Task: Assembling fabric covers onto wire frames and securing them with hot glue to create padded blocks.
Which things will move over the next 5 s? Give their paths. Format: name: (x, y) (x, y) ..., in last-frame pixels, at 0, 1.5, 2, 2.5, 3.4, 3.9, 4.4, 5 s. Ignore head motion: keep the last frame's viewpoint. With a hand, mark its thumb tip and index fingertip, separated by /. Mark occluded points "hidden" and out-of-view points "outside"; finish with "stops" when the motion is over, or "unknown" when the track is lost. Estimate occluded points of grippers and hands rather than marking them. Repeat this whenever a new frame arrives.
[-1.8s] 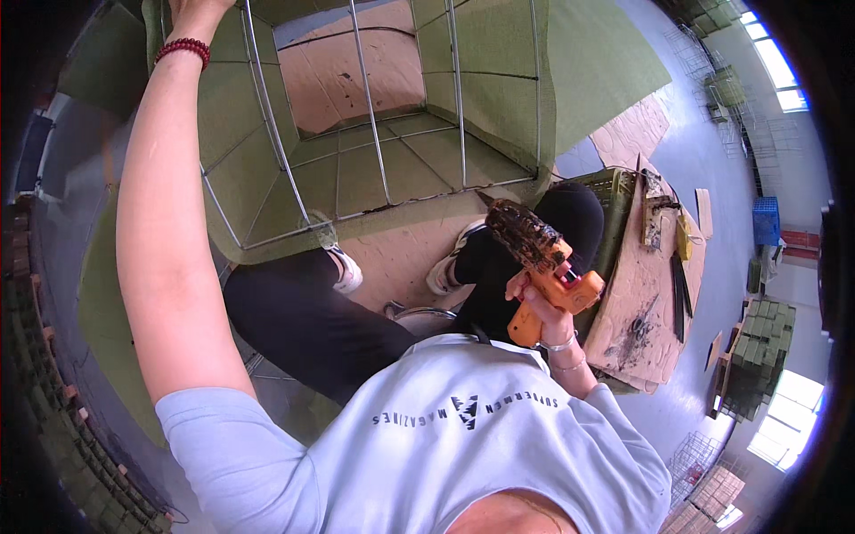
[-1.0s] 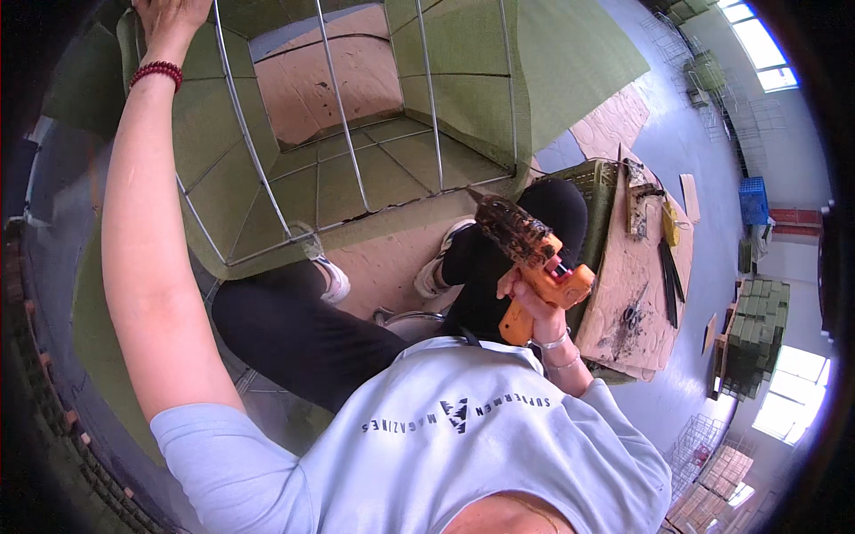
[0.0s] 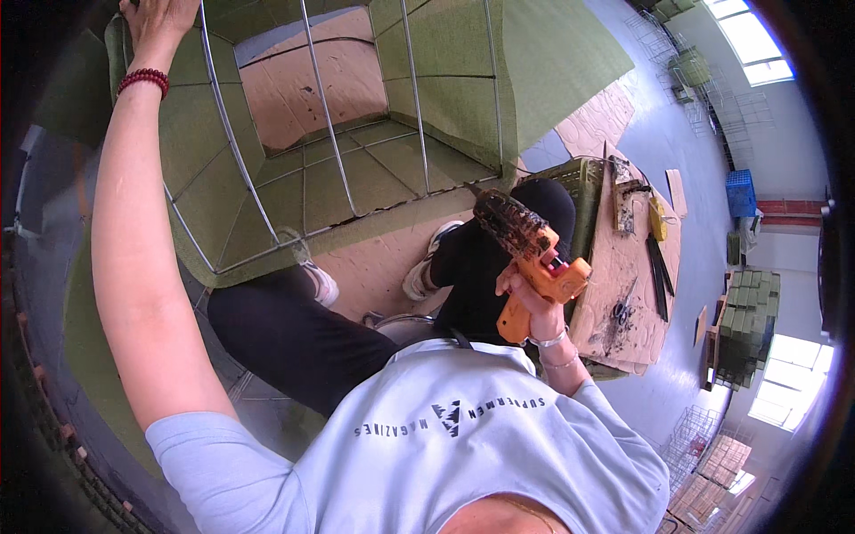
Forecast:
orange hot glue gun: (534, 254) (566, 241) (565, 238) (570, 233) (578, 203) (579, 185) (582, 166) (581, 148)
right hand: (512, 276)/(513, 264) (542, 265)/(542, 253) (545, 263)/(541, 253) (546, 260)/(546, 246) (554, 229)/(553, 215) (555, 211)/(554, 199) (558, 193)/(558, 181) (557, 174)/(558, 163)

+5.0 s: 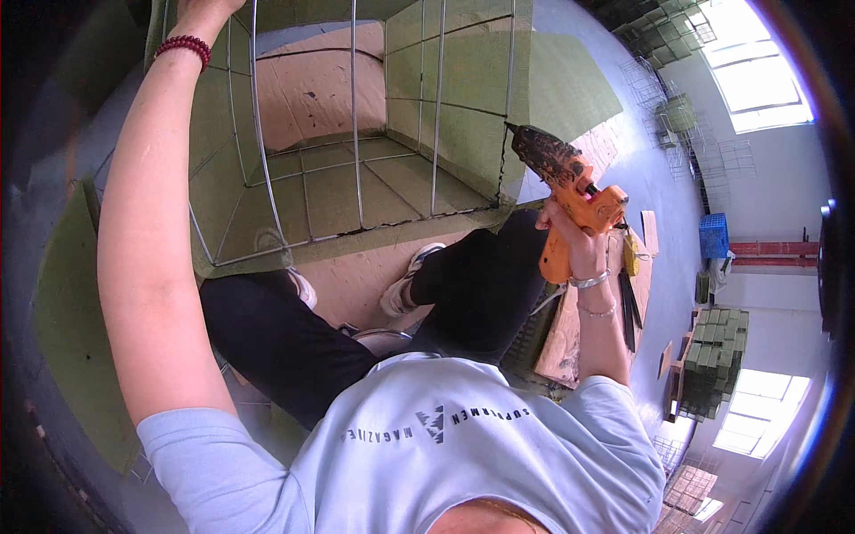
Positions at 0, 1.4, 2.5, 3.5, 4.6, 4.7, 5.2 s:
orange hot glue gun: (573, 186) (576, 151) (576, 123) (586, 130) (608, 290) (603, 278) (589, 253)
wire frame with green fabric cover: (342, 115) (341, 111) hidden (340, 103) (323, 91) (314, 91) (326, 81)
right hand: (549, 207)/(550, 197) (557, 174)/(555, 170) (555, 147)/(554, 145) (563, 152)/(557, 149) (614, 287)/(605, 276) (611, 281)/(600, 270) (598, 211)/(587, 218)

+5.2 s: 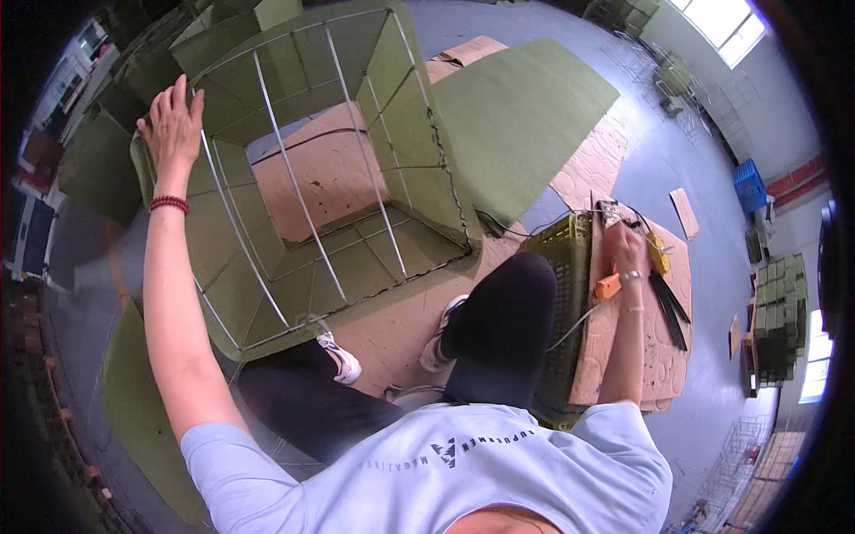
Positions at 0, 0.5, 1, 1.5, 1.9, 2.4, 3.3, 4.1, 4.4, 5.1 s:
orange hot glue gun: (612, 271) (631, 270) stops
wire frame with green fabric cover: (314, 180) (312, 179) (314, 174) (320, 206) (306, 169) stops
left hand: (200, 93)/(182, 75) (173, 138)/(142, 123) (169, 162)/(162, 176) (183, 136)/(177, 141) (184, 151)/(176, 153) (128, 172)/(130, 162) (224, 238)/(229, 224) (612, 363)/(600, 238) (496, 345)/(498, 310) (434, 288)/(441, 268)
right hand: (615, 222)/(607, 232) (399, 39)/(415, 38) (394, 40)/(425, 53) (423, 53)/(428, 74) (529, 134)/(533, 115) (595, 460)/(586, 471) (581, 431)/(579, 438) (676, 272)/(610, 146) (494, 304)/(490, 266) (462, 259)/(439, 237)

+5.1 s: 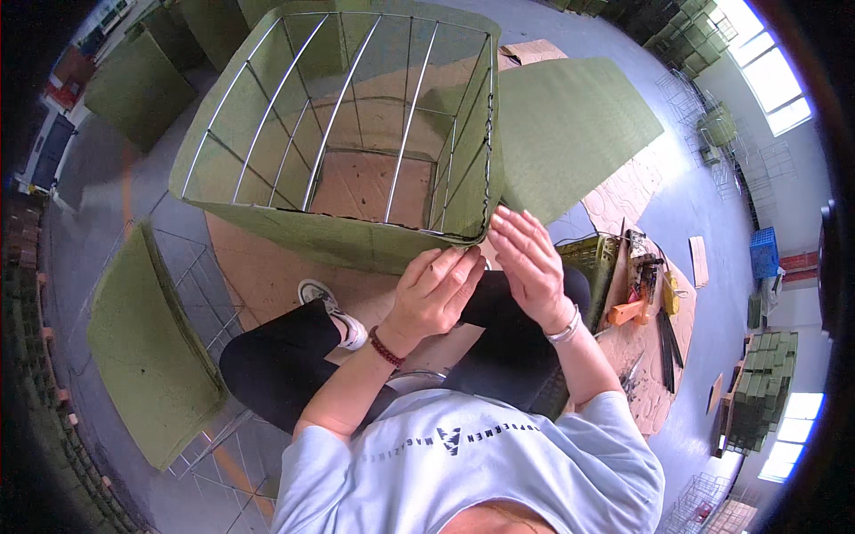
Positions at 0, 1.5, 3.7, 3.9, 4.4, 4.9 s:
left hand: (467, 279)/(480, 261) (463, 250)/(459, 239) (412, 247)/(419, 225) (426, 232)/(417, 222) (359, 243)/(370, 221) (382, 216)/(376, 208)
right hand: (500, 256)/(485, 229) (481, 252)/(478, 236) (464, 251)/(477, 242) (461, 249)/(477, 242) (418, 239)/(435, 237) (417, 224)/(467, 236)

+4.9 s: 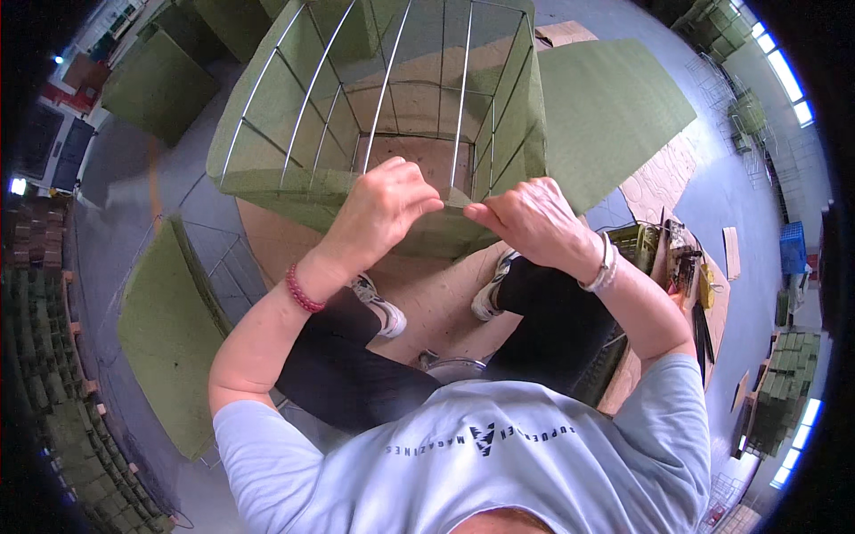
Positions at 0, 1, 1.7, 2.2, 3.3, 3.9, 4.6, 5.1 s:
wire frame with green fabric cover: (387, 123) (380, 128) (373, 130) (373, 130) (366, 130) (392, 125) (395, 140) (381, 130)
left hand: (435, 205)/(429, 197) (415, 204)/(412, 194) (367, 202)/(367, 186) (333, 161)/(332, 146) (367, 211)/(365, 192) (404, 220)/(411, 197) (428, 196)/(419, 189) (375, 213)/(361, 209)
right hand: (470, 214)/(518, 226) (445, 209)/(440, 201) (421, 216)/(407, 195) (395, 215)/(386, 185) (417, 209)/(397, 189) (468, 232)/(450, 192) (508, 214)/(490, 197) (434, 230)/(441, 227)

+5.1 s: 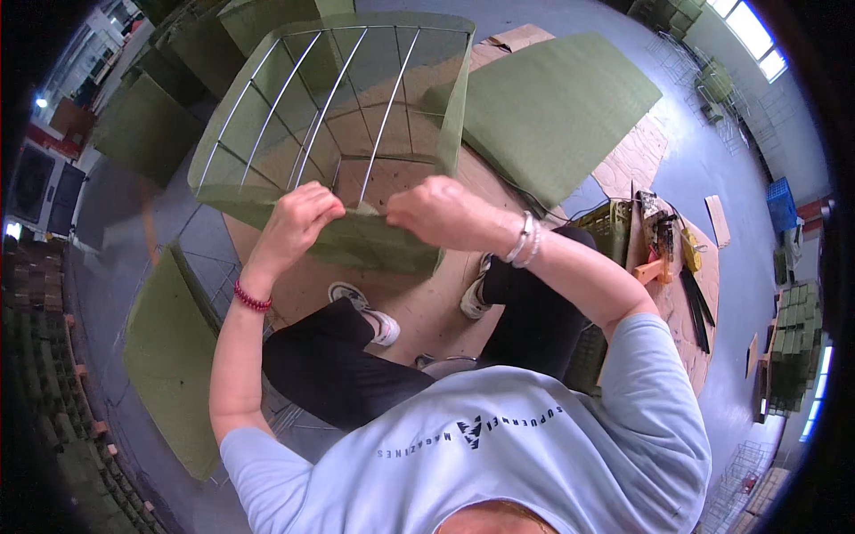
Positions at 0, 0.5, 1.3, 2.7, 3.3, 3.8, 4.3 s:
left hand: (343, 211)/(332, 210) (456, 237)/(453, 216) (451, 215)/(444, 221) (432, 210)/(420, 211) (438, 187)/(427, 195) (437, 188)/(425, 193) (439, 206)/(422, 193)
right hand: (396, 219)/(402, 216) (488, 191)/(473, 174) (414, 185)/(429, 179) (458, 156)/(447, 142) (421, 171)/(426, 167) (406, 181)/(433, 178) (399, 178)/(417, 177)

